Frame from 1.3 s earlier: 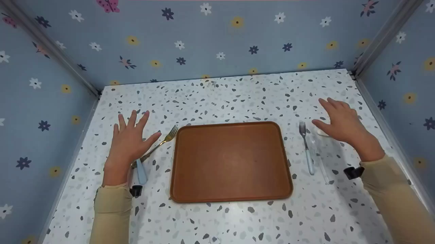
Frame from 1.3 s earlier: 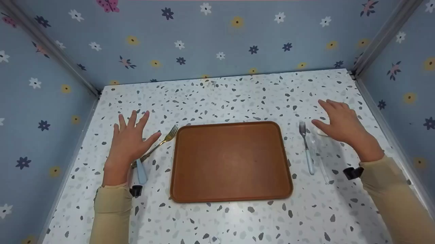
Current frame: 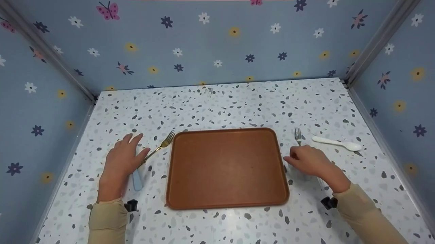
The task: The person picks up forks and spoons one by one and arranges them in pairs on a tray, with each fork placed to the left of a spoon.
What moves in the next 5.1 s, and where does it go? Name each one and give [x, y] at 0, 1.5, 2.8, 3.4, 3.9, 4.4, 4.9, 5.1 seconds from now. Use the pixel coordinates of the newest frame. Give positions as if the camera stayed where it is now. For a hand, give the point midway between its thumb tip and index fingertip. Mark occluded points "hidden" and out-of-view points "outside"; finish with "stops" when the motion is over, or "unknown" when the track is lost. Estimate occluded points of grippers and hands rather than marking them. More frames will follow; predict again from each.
pink-handled fork: hidden [131, 165] [131, 167] [127, 171] [128, 175] [140, 168] [154, 165] [159, 164]
left hand: [140, 139] [128, 160] [125, 161] [121, 167] [126, 168] [139, 163] [152, 159] [157, 158]
right hand: [283, 156] [276, 170] stops

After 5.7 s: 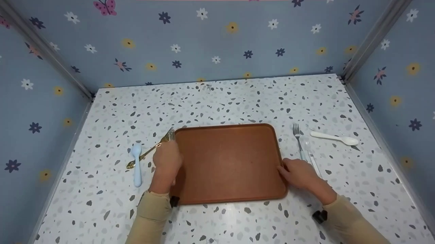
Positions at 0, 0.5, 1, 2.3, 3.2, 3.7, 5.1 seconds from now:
pink-handled fork: [173, 159] [178, 160] [185, 158] stops
left hand: [171, 149] [176, 149] [183, 149] [185, 148] [184, 148] [184, 149] [176, 147]

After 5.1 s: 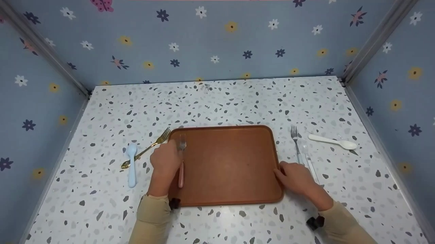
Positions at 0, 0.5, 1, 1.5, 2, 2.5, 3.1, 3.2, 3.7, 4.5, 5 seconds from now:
light blue plastic spoon: [132, 165] [132, 165] [132, 165] [132, 166] [130, 165] [127, 165] [124, 164] [123, 164] [123, 166] [124, 166] [120, 168]
left hand: [172, 148] [160, 152] [153, 156] [142, 157] [132, 156] [133, 158] [127, 157] [124, 157] [123, 161] [123, 164] [120, 163]

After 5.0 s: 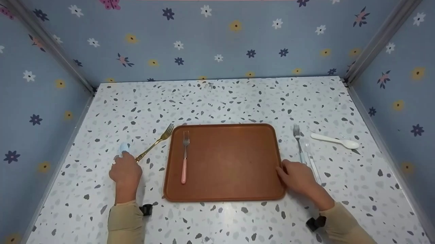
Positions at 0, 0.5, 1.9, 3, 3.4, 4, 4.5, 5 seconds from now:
light blue plastic spoon: [124, 163] [124, 166] [133, 165] [170, 152] [177, 153] [184, 153] [188, 153] [193, 154]
left hand: [124, 158] [125, 160] [134, 162] [172, 146] [178, 147] [184, 148] [188, 146] [191, 145]

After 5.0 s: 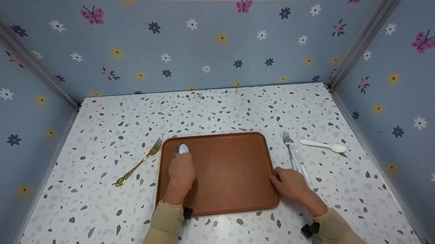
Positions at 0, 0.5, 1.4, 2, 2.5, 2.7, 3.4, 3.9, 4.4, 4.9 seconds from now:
left hand: [182, 158] [184, 160] [185, 162] [183, 161] [184, 162] [184, 163] [184, 164] [184, 164] [176, 159] [145, 158]

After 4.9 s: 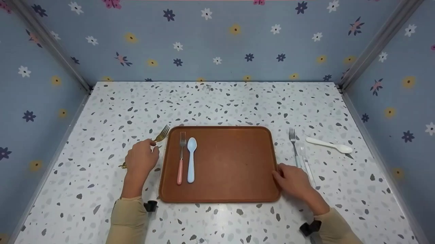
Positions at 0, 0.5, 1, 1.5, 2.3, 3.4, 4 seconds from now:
gold fork: [147, 148] [146, 148] [146, 148] [147, 148] [150, 153] [152, 156] [171, 151]
left hand: [152, 143] [149, 143] [152, 141] [155, 138] [153, 144] [151, 147] [173, 142]

